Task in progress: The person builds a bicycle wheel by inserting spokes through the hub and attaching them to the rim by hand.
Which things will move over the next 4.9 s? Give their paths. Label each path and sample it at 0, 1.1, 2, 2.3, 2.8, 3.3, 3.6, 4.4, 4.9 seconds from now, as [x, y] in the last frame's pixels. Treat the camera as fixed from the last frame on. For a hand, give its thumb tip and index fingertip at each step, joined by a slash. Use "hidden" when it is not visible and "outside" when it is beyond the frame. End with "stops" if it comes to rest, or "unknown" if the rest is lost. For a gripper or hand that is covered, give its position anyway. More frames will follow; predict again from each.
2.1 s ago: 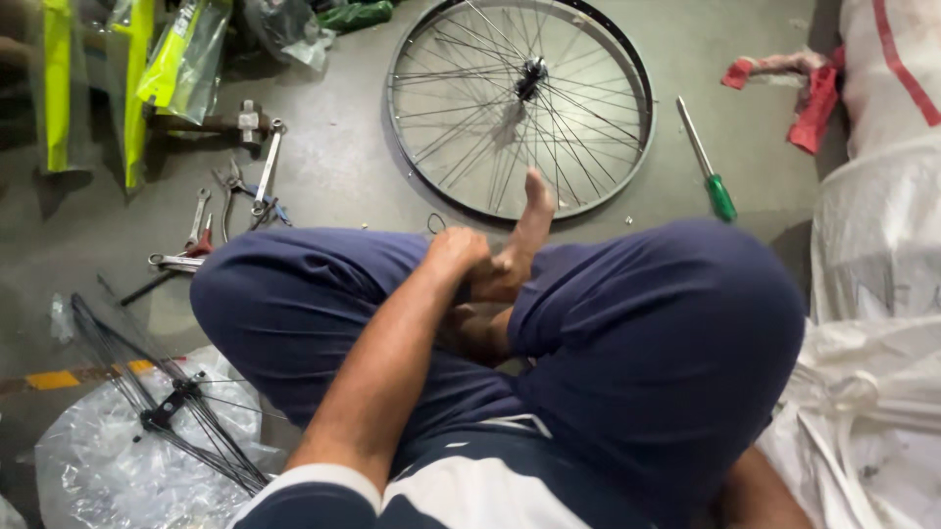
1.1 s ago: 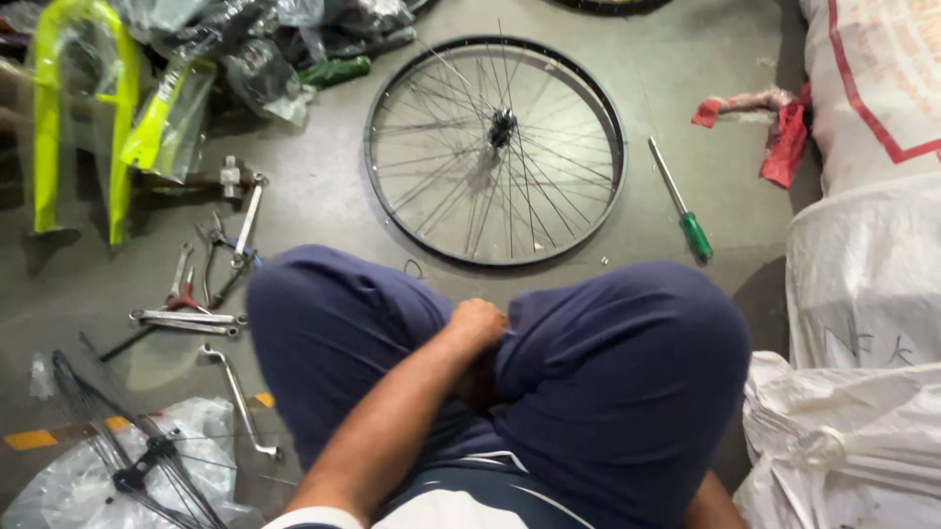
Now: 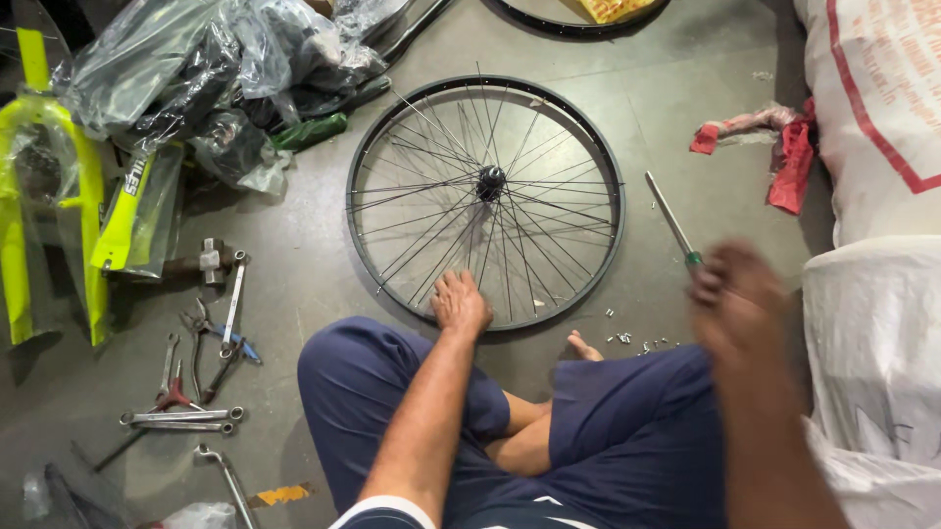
partly laced black bicycle wheel: [487, 198] [467, 210] [457, 197] [453, 201] [427, 192] [415, 189] [416, 192] [419, 191] [425, 193]
left hand: [480, 305]/[465, 280] [501, 277]/[467, 262] [402, 196]/[409, 203] [501, 252]/[509, 263] [521, 269]/[507, 264] [516, 261]/[502, 259] [516, 263]/[500, 260] [515, 264]/[499, 260] [522, 262]/[507, 261]
right hand: [739, 249]/[731, 258] [558, 279]/[556, 271] [524, 291]/[526, 291] [513, 308]/[512, 308] [531, 294]/[535, 302] [539, 293]/[540, 289] [539, 290]/[542, 287] [533, 296]/[534, 293] [541, 292]/[543, 288]

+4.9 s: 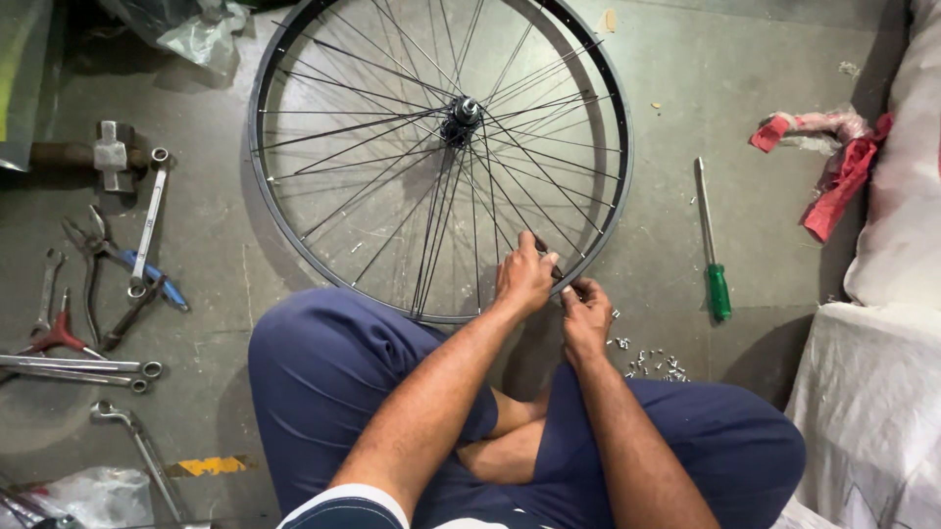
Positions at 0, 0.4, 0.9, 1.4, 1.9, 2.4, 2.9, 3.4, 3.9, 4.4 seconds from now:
left hand: [554, 253]/[534, 247] [556, 254]/[536, 248] [550, 277]/[551, 273] [551, 278]/[546, 276] [554, 275]/[555, 271] [560, 277]/[559, 272] [556, 270]/[560, 270] [556, 271]/[558, 268] [563, 252]/[561, 239] [526, 274]/[513, 270]
right hand: [564, 286]/[566, 280] [568, 284]/[574, 279] [561, 288]/[564, 283] [557, 293]/[562, 284] [573, 301]/[569, 283] [577, 300]/[570, 283] [579, 297]/[570, 280] [578, 292]/[572, 278] [576, 289]/[570, 277] [580, 284]/[578, 268]

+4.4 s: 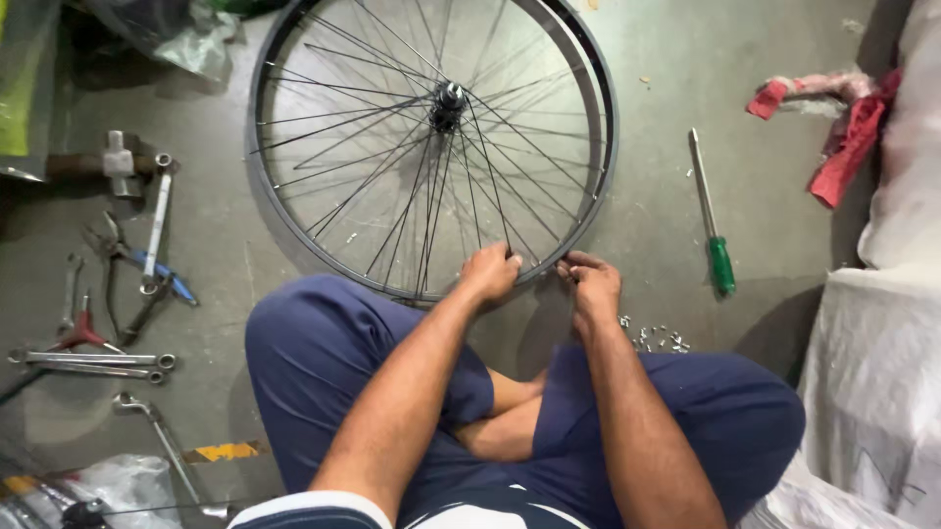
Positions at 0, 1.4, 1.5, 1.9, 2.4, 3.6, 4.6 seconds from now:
partly laced black bicycle wheel: [435, 123] [434, 124] [435, 123] [435, 120] [438, 121] [448, 146] [448, 137]
left hand: [516, 261]/[504, 259] [537, 250]/[523, 234] [538, 251]/[525, 236] [539, 248]/[526, 235] [538, 249]/[524, 234] [537, 270]/[520, 247] [539, 263]/[522, 243]
right hand: [571, 270]/[568, 254] [547, 278]/[553, 273] [545, 278]/[553, 274] [542, 276]/[546, 275] [545, 276]/[552, 272] [535, 289]/[545, 276] [533, 288]/[542, 274]

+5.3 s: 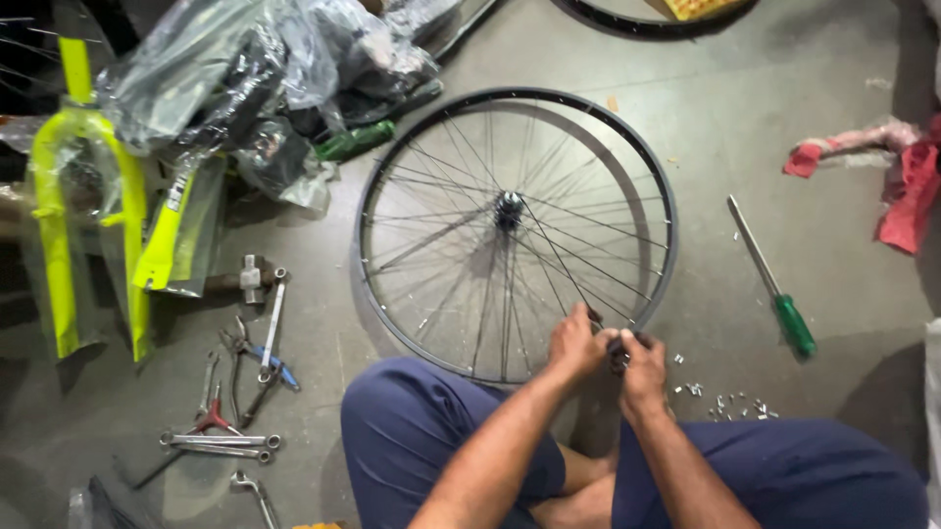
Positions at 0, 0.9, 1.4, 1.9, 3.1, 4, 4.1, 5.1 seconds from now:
left hand: [615, 331]/[594, 317] [526, 264]/[494, 263] [472, 225]/[476, 220] [485, 220]/[487, 216] [452, 237]/[451, 239] [518, 286]/[518, 296] [546, 294]/[551, 305] [602, 328]/[588, 323]
right hand: [628, 336]/[632, 332] [611, 335]/[634, 339] [602, 340]/[634, 339] [599, 340]/[632, 339] [598, 343]/[629, 340] [583, 346]/[630, 333] [581, 346]/[632, 333] [656, 339]/[657, 327]

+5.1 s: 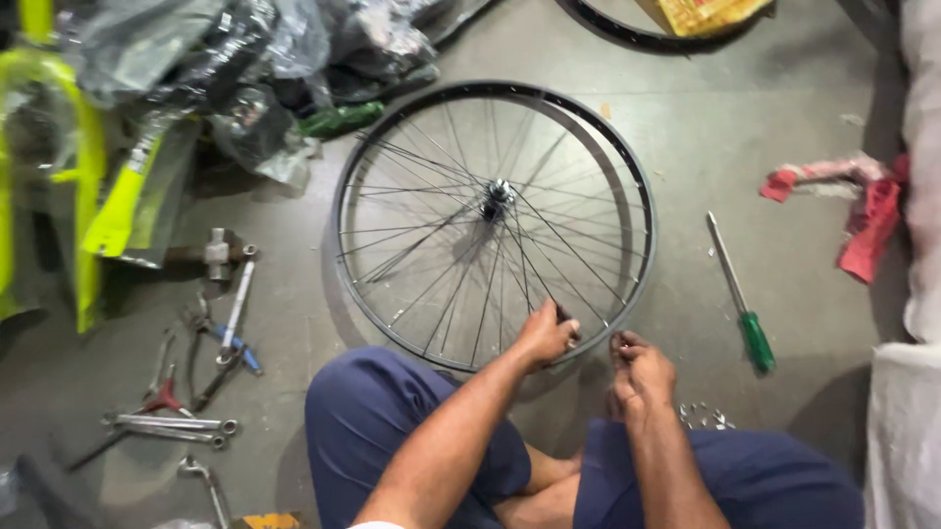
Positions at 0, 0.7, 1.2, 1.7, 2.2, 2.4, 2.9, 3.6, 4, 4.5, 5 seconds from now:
partly laced black bicycle wheel: [496, 220] [493, 203] [489, 204] [494, 204] [495, 203] [491, 200] [494, 217] [496, 225] [497, 224] [495, 212] [496, 210]
left hand: [577, 325]/[562, 320] [589, 309]/[571, 304] [588, 309]/[571, 305] [588, 310]/[571, 305] [590, 317]/[572, 307] [584, 311]/[584, 300] [580, 329]/[596, 312] [586, 333]/[598, 321] [589, 332]/[599, 323] [592, 330]/[603, 319] [584, 328]/[598, 317]
right hand: [626, 338]/[627, 326] [604, 340]/[605, 337] [592, 342]/[598, 335] [595, 340]/[600, 334] [598, 341]/[607, 334] [596, 343]/[600, 335] [591, 346]/[595, 337] [607, 357]/[601, 343] [608, 352]/[605, 342] [601, 351]/[601, 340] [595, 347]/[599, 339]

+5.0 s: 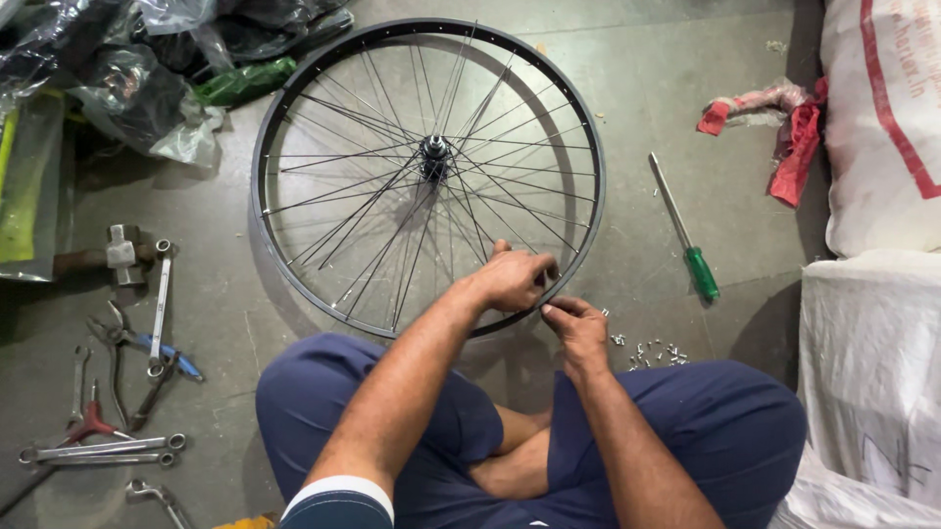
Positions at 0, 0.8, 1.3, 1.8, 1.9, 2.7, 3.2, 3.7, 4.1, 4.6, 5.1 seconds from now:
left hand: [535, 293]/[547, 280] [503, 301]/[491, 300] [529, 292]/[518, 282] [530, 290]/[518, 280] [531, 290]/[518, 279] [531, 301]/[515, 282] [534, 301]/[516, 279] [520, 298]/[514, 282] [521, 298]/[533, 291] stops
right hand: [548, 309]/[550, 300] [555, 302]/[555, 293] [533, 327]/[544, 318] [534, 319]/[550, 313] [534, 319]/[549, 314] [533, 317]/[538, 311] [530, 317]/[537, 309] [535, 315]/[540, 310] [528, 315]/[532, 311] stops

